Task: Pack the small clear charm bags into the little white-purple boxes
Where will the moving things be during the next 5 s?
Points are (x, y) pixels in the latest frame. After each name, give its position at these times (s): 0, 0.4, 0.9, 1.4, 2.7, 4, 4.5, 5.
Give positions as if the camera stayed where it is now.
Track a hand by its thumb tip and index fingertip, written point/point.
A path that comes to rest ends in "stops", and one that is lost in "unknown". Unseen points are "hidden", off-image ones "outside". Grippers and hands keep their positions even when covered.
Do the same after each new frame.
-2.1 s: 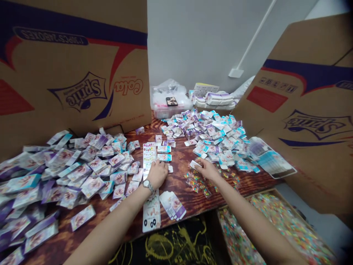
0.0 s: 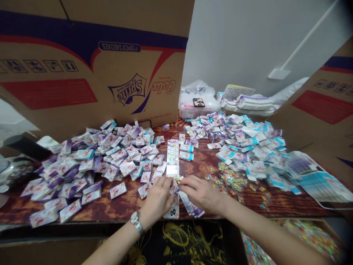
small white-purple box: (189, 205) (189, 205) (189, 205) (189, 205) (189, 205) (189, 205) (189, 199) (184, 187)
left hand: (172, 192)/(175, 180) (172, 192)/(177, 178) (171, 193)/(176, 178) (172, 192)/(175, 176) (172, 192)/(175, 176) (141, 164)/(140, 149) (164, 177)/(165, 163) (187, 202)/(178, 176)
right hand: (186, 191)/(179, 192) (181, 181)/(183, 180) (182, 186)/(178, 181) (181, 190)/(176, 182) (179, 183)/(178, 179) (184, 184)/(180, 168) (193, 208)/(191, 190) (192, 185)/(192, 178)

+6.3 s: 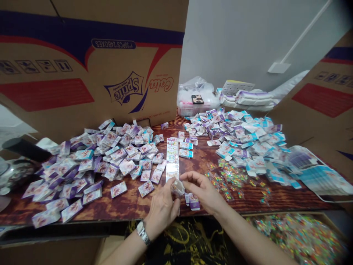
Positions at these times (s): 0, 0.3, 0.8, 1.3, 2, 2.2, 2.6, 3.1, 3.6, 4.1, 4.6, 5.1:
small white-purple box: (178, 188) (177, 188) (177, 183) (162, 181) (195, 159) (200, 155) stops
small white-purple box: (194, 202) (194, 202) (194, 202) (194, 202) (191, 200) (192, 187) (191, 184) (190, 186) (184, 182) (185, 186) (181, 185) (178, 184)
left hand: (174, 197)/(175, 178) (175, 197)/(172, 173) (174, 189)/(170, 168) (173, 185)/(166, 172) (197, 180)/(191, 159) (194, 198)/(191, 177) (187, 194)/(187, 175) (182, 194)/(186, 176) (184, 192)/(180, 177) (180, 195)/(184, 180) (179, 192)/(178, 175) (177, 192)/(176, 173)
right hand: (182, 182)/(180, 180) (183, 186)/(177, 185) (182, 181)/(180, 175) (187, 174)/(185, 170) (193, 189)/(191, 183) (193, 183)/(194, 184) (192, 181)/(193, 183) (190, 187)/(187, 177) (193, 191)/(188, 181) (188, 181)/(184, 178) (183, 182)/(180, 181) (185, 183)/(179, 180)

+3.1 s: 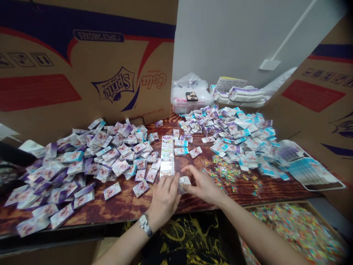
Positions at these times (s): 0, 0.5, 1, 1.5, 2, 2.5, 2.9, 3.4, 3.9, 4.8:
small white-purple box: (183, 185) (176, 181) (177, 185) (173, 184) (170, 184) (168, 183) (169, 176) (156, 180) (151, 182) (142, 187)
left hand: (176, 192)/(180, 174) (178, 190)/(174, 176) (175, 193)/(178, 179) (174, 190)/(173, 173) (172, 190)/(170, 171) (170, 188)/(170, 171) (172, 187)/(166, 166) (160, 186)/(155, 170) unknown
right hand: (184, 185)/(181, 175) (187, 189)/(182, 179) (182, 179)/(178, 176) (177, 181)/(175, 179) (179, 182)/(173, 178) (179, 187)/(170, 178) (180, 171)/(178, 167) (173, 170)/(170, 161) (166, 169)/(164, 161) (170, 216)/(161, 219)

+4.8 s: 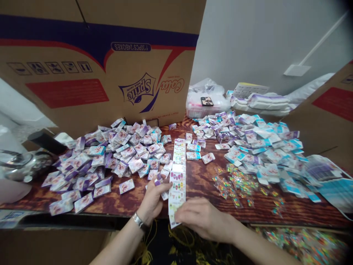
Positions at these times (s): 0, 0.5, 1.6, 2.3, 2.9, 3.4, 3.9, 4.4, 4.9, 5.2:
small white-purple box: (161, 185) (164, 186) (166, 182) (174, 189) (180, 189) (176, 191) (177, 192) (180, 191) (182, 190) (182, 188)
long colorful sticker sheet: (177, 195) (183, 185) (181, 184) (207, 175) (219, 171) (183, 187) (182, 188) hidden hidden hidden
small clear charm bag: hidden hidden hidden hidden (222, 172) (185, 186) (182, 188) (184, 187) (184, 187) hidden
left hand: (173, 184)/(167, 179) (178, 191)/(173, 181) (179, 189)/(172, 179) (184, 194)/(179, 184) (184, 200)/(182, 180) (181, 199)/(179, 183) (178, 201)/(180, 183) (175, 198)/(182, 184) (176, 196)/(183, 180) (175, 194)/(182, 179)
right hand: (184, 220)/(175, 220) (187, 173)/(184, 173) (186, 188)/(184, 189) (209, 177)/(206, 177) (218, 168)/(218, 166) (194, 188)/(187, 188) (191, 198)/(183, 197) (186, 188)/(185, 183) (185, 184)/(188, 181) (187, 189)/(184, 186)

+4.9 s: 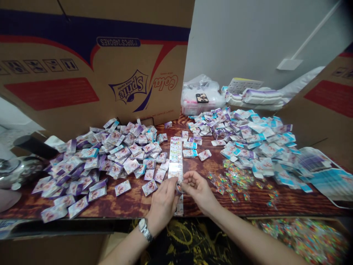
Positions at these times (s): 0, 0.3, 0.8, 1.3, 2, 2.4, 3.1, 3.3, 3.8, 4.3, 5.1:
pile of clear charm bags: (236, 179) (236, 179) (236, 179) (236, 179) (236, 179) (236, 179) (232, 181) (221, 181) (208, 179) stops
left hand: (172, 195)/(179, 179) (171, 193)/(177, 178) (175, 193)/(180, 184) (174, 193)/(174, 173) (174, 191)/(169, 171) (168, 187)/(165, 165) (159, 173)/(159, 159) (170, 181)/(172, 168) (175, 194)/(179, 180) (179, 197)/(186, 185) (181, 199)/(189, 185)
right hand: (181, 183)/(183, 179) (183, 188)/(179, 185) (182, 186)/(181, 177) (181, 185)/(178, 181) (180, 196)/(175, 183) (177, 195)/(173, 177) (231, 179)/(235, 169) (215, 180)/(220, 168) (242, 169)/(238, 164) (239, 154)/(240, 143) (243, 148)/(246, 136)

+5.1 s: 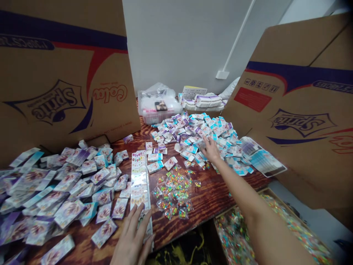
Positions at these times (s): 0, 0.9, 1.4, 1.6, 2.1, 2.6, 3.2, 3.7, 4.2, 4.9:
pile of clear charm bags: (175, 191) (174, 195) (174, 198) (176, 198) (175, 198) (166, 202) (171, 198) (172, 204) (175, 207) (186, 204)
small white-blue box: (155, 166) (155, 166) (155, 166) (155, 166) (155, 166) (155, 166) (155, 168) (157, 177) (162, 184) (165, 182)
left hand: (145, 232)/(152, 212) (149, 237)/(156, 217) (151, 239)/(156, 220) (151, 241)/(156, 222) (152, 242)/(156, 223) (156, 244)/(163, 223) (174, 232)/(177, 217) (152, 240)/(158, 223) (170, 240)/(177, 222) (180, 234)/(182, 214)
right hand: (202, 149)/(203, 138) (184, 177)/(181, 172) (193, 186)/(191, 180) (215, 180)/(215, 174) (197, 185)/(196, 179) (173, 190)/(172, 177) (161, 162)/(158, 156) (160, 181)/(155, 174) (167, 187)/(160, 179) (190, 195)/(184, 186)

